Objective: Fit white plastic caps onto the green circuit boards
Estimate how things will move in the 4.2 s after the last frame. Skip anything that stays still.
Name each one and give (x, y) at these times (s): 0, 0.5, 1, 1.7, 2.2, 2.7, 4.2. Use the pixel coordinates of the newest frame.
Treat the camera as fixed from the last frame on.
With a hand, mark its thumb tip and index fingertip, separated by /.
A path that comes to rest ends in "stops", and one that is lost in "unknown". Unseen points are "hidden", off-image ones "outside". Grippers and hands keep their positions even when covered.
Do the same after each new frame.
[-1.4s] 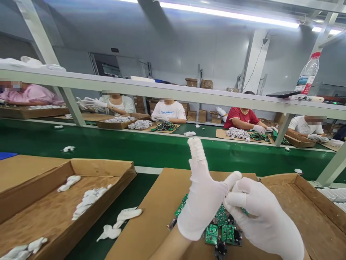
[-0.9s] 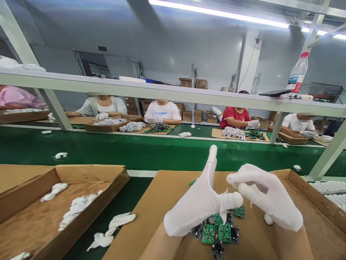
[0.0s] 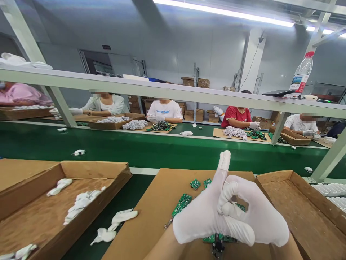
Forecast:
left hand: (258, 234)/(231, 159) (220, 161)/(185, 145) (224, 164)/(201, 143) (254, 228)/(222, 154) (239, 184)/(207, 146) (228, 165)/(197, 143) (215, 160)/(212, 146)
right hand: (223, 208)/(229, 217) (224, 186)/(222, 181) (217, 213)/(219, 220) (221, 207)/(221, 212) (229, 200)/(219, 203) (220, 196)/(221, 171) (208, 214)/(206, 196)

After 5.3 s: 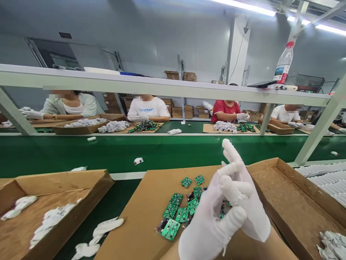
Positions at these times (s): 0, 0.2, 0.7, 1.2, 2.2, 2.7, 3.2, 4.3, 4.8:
left hand: (249, 211)/(250, 183) (253, 218)/(235, 165) (236, 198)/(238, 185) (232, 226)/(214, 177) (233, 201)/(242, 201) unknown
right hand: (214, 173)/(227, 143) (214, 169)/(238, 139) (219, 171)/(276, 139) (226, 172)/(257, 139) (220, 175)/(261, 143) (231, 171)/(226, 150) (301, 214)/(291, 202) unknown

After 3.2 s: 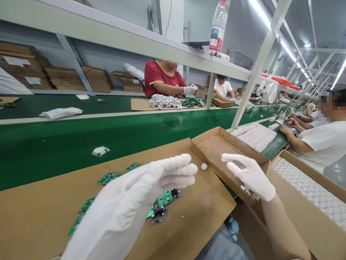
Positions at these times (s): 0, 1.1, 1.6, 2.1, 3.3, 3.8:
left hand: (174, 167)/(187, 165) (155, 198)/(161, 186) (146, 189)/(154, 183) (167, 205)/(176, 191) (140, 190)/(146, 179) (152, 191)/(158, 180)

